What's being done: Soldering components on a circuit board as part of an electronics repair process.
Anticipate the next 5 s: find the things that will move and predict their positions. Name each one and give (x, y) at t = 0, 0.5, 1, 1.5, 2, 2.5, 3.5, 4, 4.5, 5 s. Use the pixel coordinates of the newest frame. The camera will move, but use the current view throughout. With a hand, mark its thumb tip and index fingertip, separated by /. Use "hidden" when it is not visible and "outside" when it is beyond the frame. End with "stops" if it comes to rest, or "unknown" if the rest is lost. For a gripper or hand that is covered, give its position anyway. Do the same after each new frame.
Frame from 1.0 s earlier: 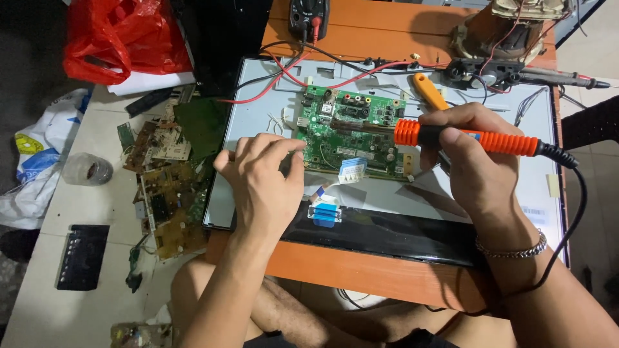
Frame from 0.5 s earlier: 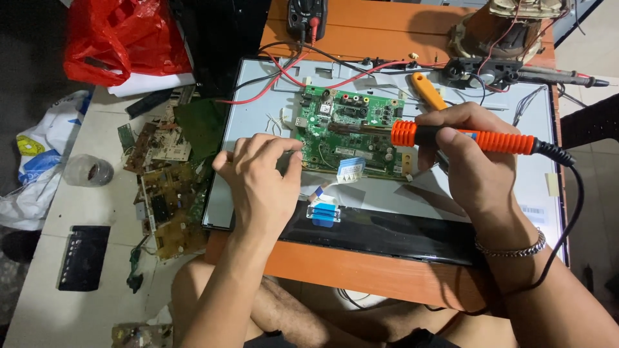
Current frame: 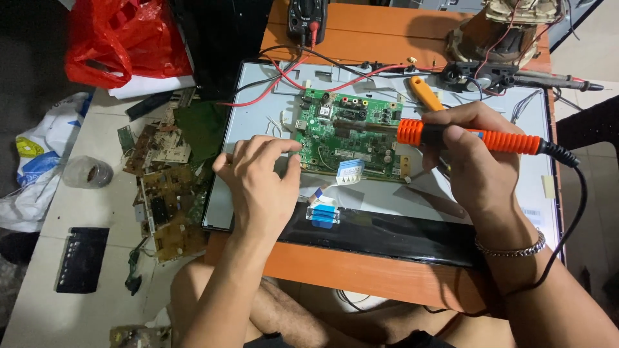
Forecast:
orange soldering iron: (435, 134) (428, 122) (369, 143) (388, 146) (423, 137) (427, 149) (405, 148) (414, 148) (427, 132) (465, 122)
green solder spool: hidden (252, 167) (252, 167) (252, 167) (252, 167) (252, 167) (343, 175) (334, 169) (261, 174) (241, 154)
white and blue ribbon cable: (339, 181) (339, 181) (339, 181) (339, 181) (331, 238) (332, 187) stops
left hand: (294, 156)/(298, 151) (269, 166)/(269, 139) (291, 165)/(294, 157) (306, 163)/(304, 152) (318, 233)/(328, 225) (305, 181)/(281, 148) (365, 171)/(338, 144) (357, 166)/(325, 135) (280, 170)/(266, 148) (267, 161)/(250, 139)
right hand: (450, 131)/(429, 123) (430, 138)/(418, 114) (367, 177)/(355, 142) (383, 169)/(372, 143) (416, 152)/(409, 124) (440, 143)/(423, 139) (385, 159)/(399, 139) (395, 154)/(411, 141) (445, 129)/(430, 116) (476, 119)/(464, 111)

